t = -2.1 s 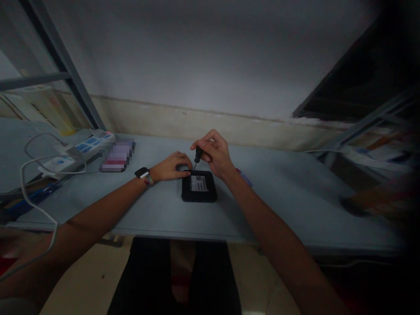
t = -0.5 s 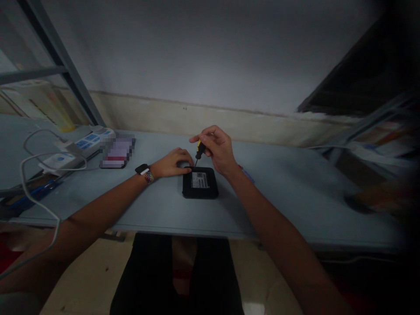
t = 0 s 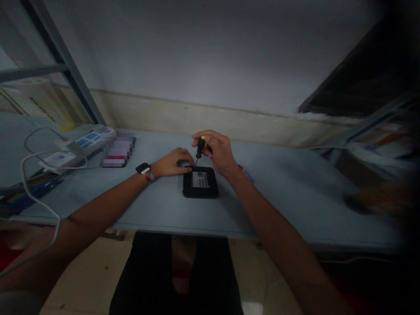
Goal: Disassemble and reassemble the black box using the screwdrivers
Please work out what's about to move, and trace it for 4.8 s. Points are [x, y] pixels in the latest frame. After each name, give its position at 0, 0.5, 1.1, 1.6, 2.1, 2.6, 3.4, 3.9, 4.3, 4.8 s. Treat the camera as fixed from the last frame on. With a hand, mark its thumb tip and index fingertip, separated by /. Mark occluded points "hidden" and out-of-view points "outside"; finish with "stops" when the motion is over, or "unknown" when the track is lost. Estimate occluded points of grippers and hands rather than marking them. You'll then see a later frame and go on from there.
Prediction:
right hand: [202, 133]/[192, 137] [198, 133]/[203, 137] [200, 132]/[200, 135] [200, 135]/[196, 135] [193, 138]/[206, 137] [200, 135]/[198, 137] [195, 140]/[205, 138] [196, 141]/[197, 135] [195, 142]/[195, 135] [205, 137]/[198, 131]

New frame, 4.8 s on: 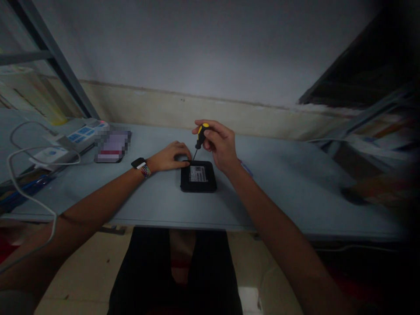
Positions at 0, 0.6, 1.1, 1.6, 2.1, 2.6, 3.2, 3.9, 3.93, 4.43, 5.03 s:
black and yellow screwdriver: [200, 141] [203, 137] [205, 136] [205, 137] [204, 138] [205, 137] [200, 147] [192, 161] [192, 161] stops
tiny dark screw: hidden hidden [191, 160] hidden hidden hidden hidden [150, 153] stops
left hand: [191, 164]/[190, 162] [191, 163]/[192, 159] [189, 159]/[188, 158] [160, 145]/[160, 146] [156, 143]/[159, 144] [153, 146]/[155, 147] [152, 148]/[154, 150] unknown
right hand: [202, 129]/[196, 123] [208, 124]/[203, 119] [211, 122]/[206, 116] [210, 123]/[205, 117] [211, 123]/[205, 118] [210, 122]/[204, 119] [204, 132]/[196, 127] [191, 151]/[183, 149] [191, 151]/[184, 149] [196, 150]/[197, 149] [195, 148]/[190, 149]

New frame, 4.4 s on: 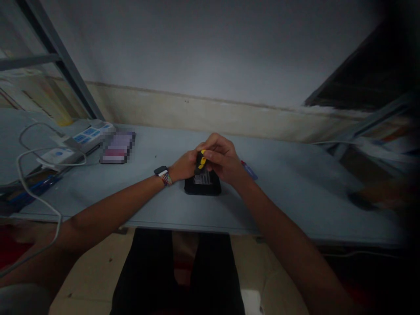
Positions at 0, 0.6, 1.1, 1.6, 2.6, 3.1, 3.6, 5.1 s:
right hand: [201, 154]/[202, 152] [201, 152]/[195, 152] [196, 153]/[193, 154] [197, 152]/[198, 150] [197, 151]/[201, 149] [202, 145]/[194, 150] [198, 147]/[194, 149] [202, 149]/[196, 150]

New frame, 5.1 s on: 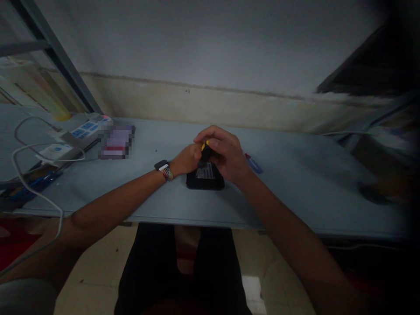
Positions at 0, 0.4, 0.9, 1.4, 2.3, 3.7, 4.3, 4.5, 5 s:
left hand: [212, 156]/[210, 157] [212, 158]/[213, 147] [209, 156]/[212, 148] [214, 155]/[213, 153] [212, 155]/[213, 153] unknown
right hand: [205, 141]/[198, 143] [198, 148]/[204, 142] [194, 156]/[201, 141] [202, 144]/[190, 136] [202, 147]/[199, 148] [202, 148]/[191, 147] [201, 142]/[204, 143] [200, 140]/[200, 143] [201, 142]/[195, 141]

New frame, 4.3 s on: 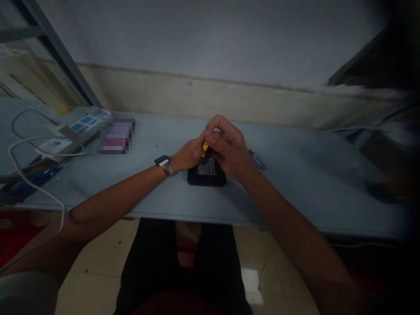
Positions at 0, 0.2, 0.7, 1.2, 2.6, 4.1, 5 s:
right hand: [204, 136]/[207, 137] [203, 135]/[202, 137] [204, 136]/[197, 136] [204, 135]/[198, 140] [202, 137]/[202, 135] [200, 143]/[209, 134] [201, 145]/[204, 135]

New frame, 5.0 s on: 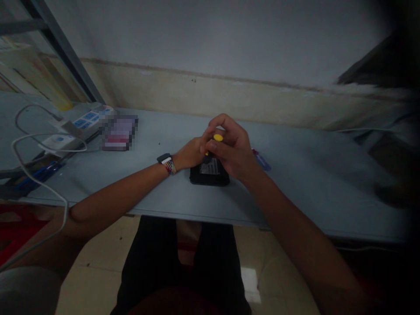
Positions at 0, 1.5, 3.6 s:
black and yellow screwdriver: [211, 150] [207, 149] [218, 140]
left hand: [217, 150]/[220, 141] [217, 152]/[216, 152] [214, 153]/[217, 153]
right hand: [206, 143]/[208, 133] [210, 132]/[196, 137] [220, 127]/[211, 123]

